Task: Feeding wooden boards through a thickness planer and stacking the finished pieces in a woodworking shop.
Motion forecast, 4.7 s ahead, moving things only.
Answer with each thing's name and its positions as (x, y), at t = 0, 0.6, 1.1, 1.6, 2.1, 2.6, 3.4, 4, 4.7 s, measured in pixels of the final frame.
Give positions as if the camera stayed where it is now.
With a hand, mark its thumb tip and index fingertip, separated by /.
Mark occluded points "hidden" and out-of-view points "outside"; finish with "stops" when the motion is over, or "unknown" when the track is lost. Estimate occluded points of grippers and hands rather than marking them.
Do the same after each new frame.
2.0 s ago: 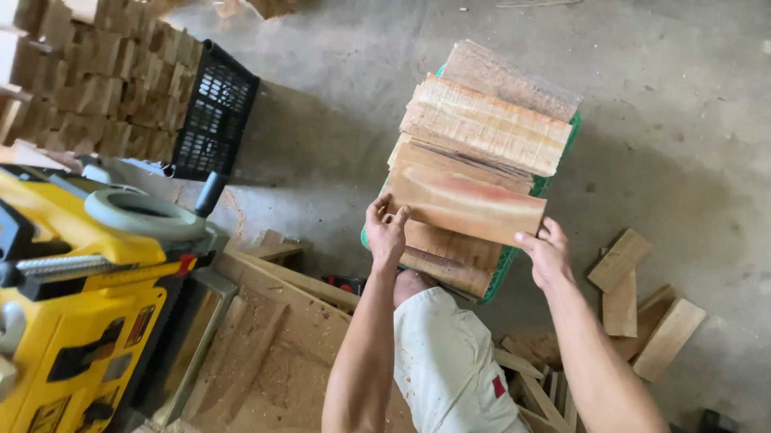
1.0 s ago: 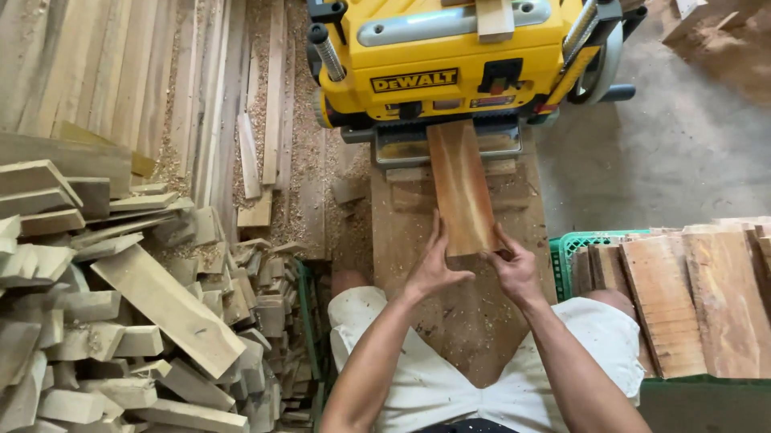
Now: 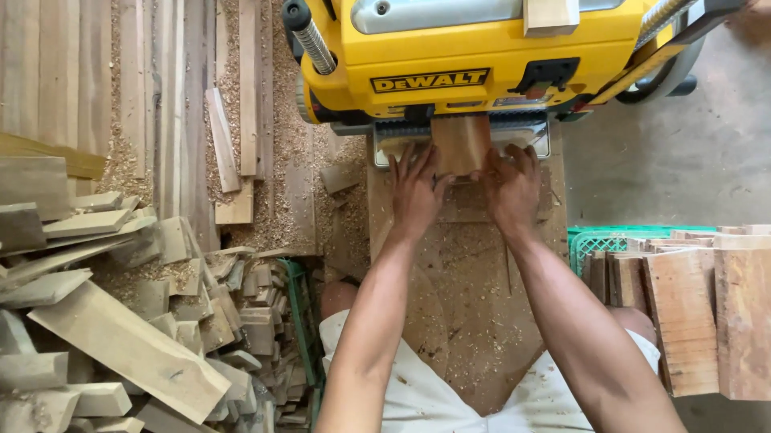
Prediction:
red-streaked wooden board: (460, 142) (462, 127) hidden hidden hidden hidden hidden hidden hidden
pale rough-sawn wooden board: outside outside outside outside outside outside (523, 254) (477, 223) (467, 171)
left hand: (456, 174)/(437, 149) (453, 143)/(427, 136) (452, 123)/(419, 132) (514, 192)/(501, 184) outside outside (533, 275)/(515, 248) (490, 310)/(449, 246) (452, 232)/(444, 204)
right hand: (472, 173)/(491, 152) (476, 142)/(497, 144) (478, 128)/(502, 135) (673, 268)/(681, 262) outside outside (565, 331)/(583, 314) (486, 310)/(517, 280) (479, 230)/(492, 206)

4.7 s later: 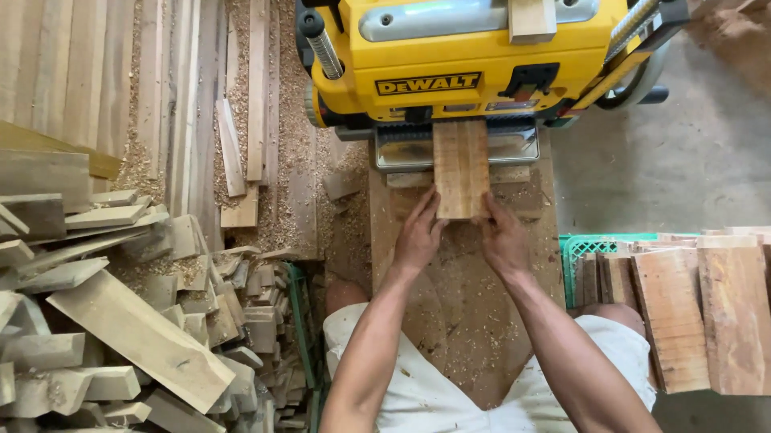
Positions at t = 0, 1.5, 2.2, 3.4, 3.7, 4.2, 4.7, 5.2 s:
pale rough-sawn wooden board: (461, 167) (461, 132) hidden hidden hidden hidden hidden hidden
tan saw-marked wooden board: outside outside outside (724, 308) (650, 298) (498, 233) (470, 202) (467, 179)
left hand: (448, 220)/(440, 195) (446, 147)/(436, 138) (440, 135)/(433, 138) (753, 279)/(746, 248) (644, 251)/(633, 226) (501, 263)/(474, 220) (470, 285)/(458, 247) (461, 241)/(453, 207)
right hand: (474, 220)/(485, 197) (474, 146)/(488, 142) (503, 156)/(509, 153) (768, 377)/outside (725, 384)/(749, 376) (547, 308)/(554, 293) (488, 288)/(510, 258) (487, 235)/(493, 214)

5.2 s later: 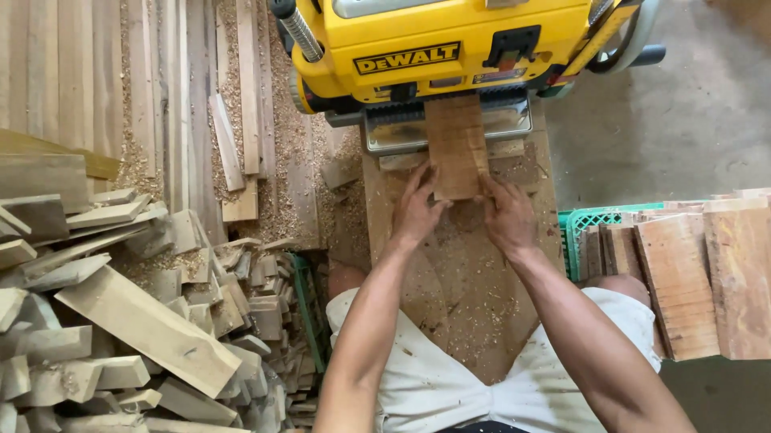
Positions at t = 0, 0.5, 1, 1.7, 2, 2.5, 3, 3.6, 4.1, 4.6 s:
tan saw-marked wooden board: (458, 147) (456, 125) (454, 115) (453, 103) (452, 101) hidden hidden hidden hidden hidden
left hand: (451, 206)/(441, 172) (442, 168)/(433, 140) (445, 144)/(433, 126) (440, 127)/(425, 130) (440, 123)/(425, 128) (436, 118)/(413, 116) (451, 169)/(434, 147) (571, 234)/(559, 208) (769, 249)/outside (735, 243)/(718, 220)
right hand: (477, 199)/(483, 177) (477, 162)/(478, 141) (480, 135)/(481, 122) (473, 126)/(491, 124) (472, 118)/(495, 122) (475, 108)/(494, 115) (492, 145)/(498, 142) (709, 285)/(716, 274) outside outside

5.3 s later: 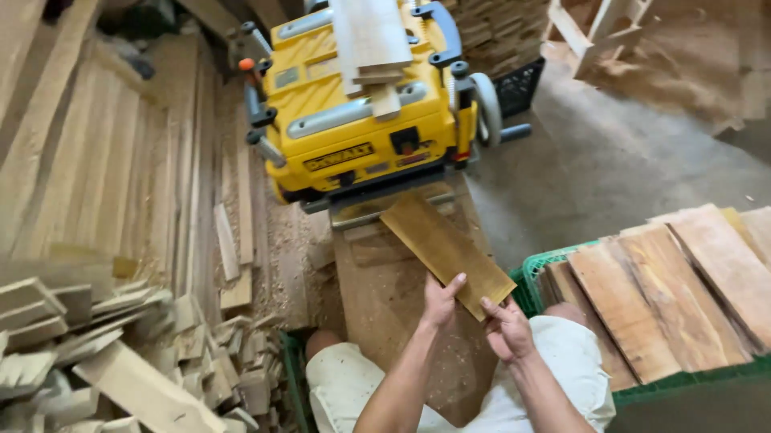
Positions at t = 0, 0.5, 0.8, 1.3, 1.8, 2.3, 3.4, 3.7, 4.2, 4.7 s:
yellow-brown wooden board: (447, 254) (405, 239) (393, 231) (392, 206) (390, 195) (391, 191) hidden hidden hidden hidden
orange-brown wooden board: hidden hidden (689, 281) (689, 281) (689, 281) (689, 281) (689, 281) (689, 281) (689, 281) (686, 297)
left hand: (463, 274)/(449, 261) (408, 281)/(386, 259) (412, 300)/(388, 261) (399, 245)/(384, 220) (391, 224)/(379, 206) (386, 212)/(379, 199) (372, 184)/(367, 192) (377, 190)/(368, 198) (469, 228)/(459, 220) (663, 257)/(644, 225)
right hand: (484, 301)/(488, 276) (434, 290)/(463, 272) (425, 285)/(438, 268) (414, 242)/(419, 223) (412, 213)/(414, 204) (415, 203)/(416, 196) (412, 186)/(421, 188) (416, 188)/(425, 190) (603, 257)/(614, 253) (723, 342)/(744, 365)

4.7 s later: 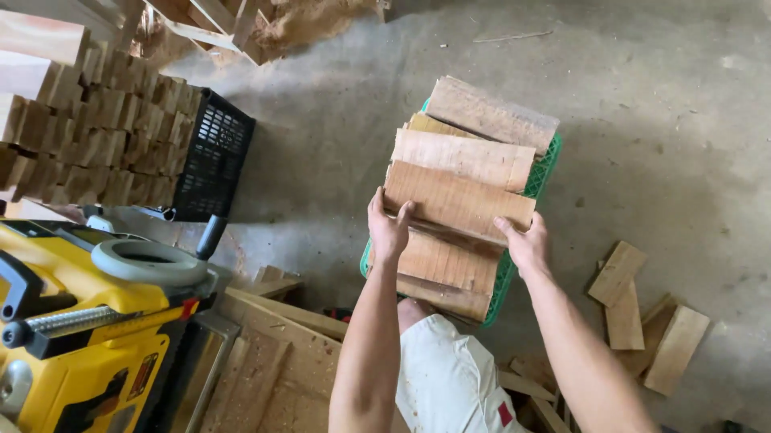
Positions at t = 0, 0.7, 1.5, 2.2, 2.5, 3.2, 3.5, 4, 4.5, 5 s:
orange-brown wooden board: (459, 202) (405, 283) (232, 419) (215, 398) (209, 389) (206, 372) (207, 367) (198, 370) (195, 364) hidden
left hand: (412, 206)/(380, 189) (351, 295)/(324, 293) outside outside outside (207, 416)/(176, 415) (200, 412)/(174, 414) (191, 404)/(177, 410) (176, 400)/(172, 418) (161, 401)/(162, 421)
right hand: (501, 220)/(527, 215) (456, 314)/(457, 271) outside/(275, 418) (260, 420)/(240, 407) (235, 414)/(221, 398) (221, 385)/(205, 378) (222, 372)/(215, 367) (191, 381)/(196, 369) (191, 367)/(201, 357) (191, 379)/(194, 370)

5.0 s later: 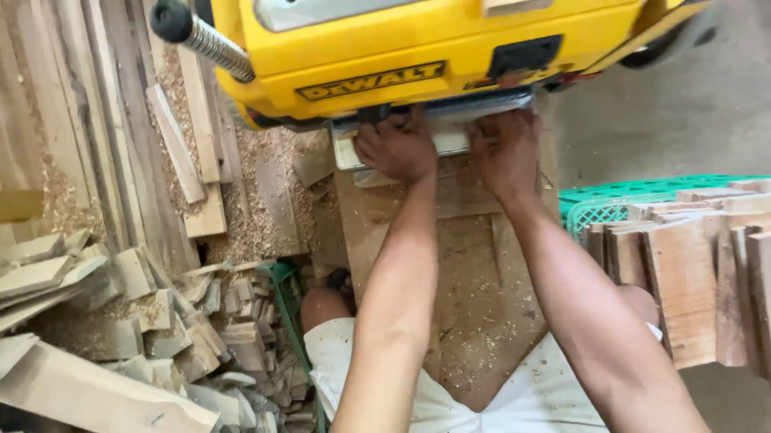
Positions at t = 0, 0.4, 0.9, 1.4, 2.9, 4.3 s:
dark-streaked wooden board: (763, 295) (763, 295) (761, 295) outside (444, 169) (444, 119)
left hand: (417, 104)/(402, 122) (561, 202)/(544, 179) (760, 277)/(754, 227) outside (437, 253)/(419, 205) (423, 145)/(407, 132)
right hand: (472, 126)/(480, 123) (743, 297)/outside outside outside (467, 244)/(482, 223) (462, 141)/(470, 122)

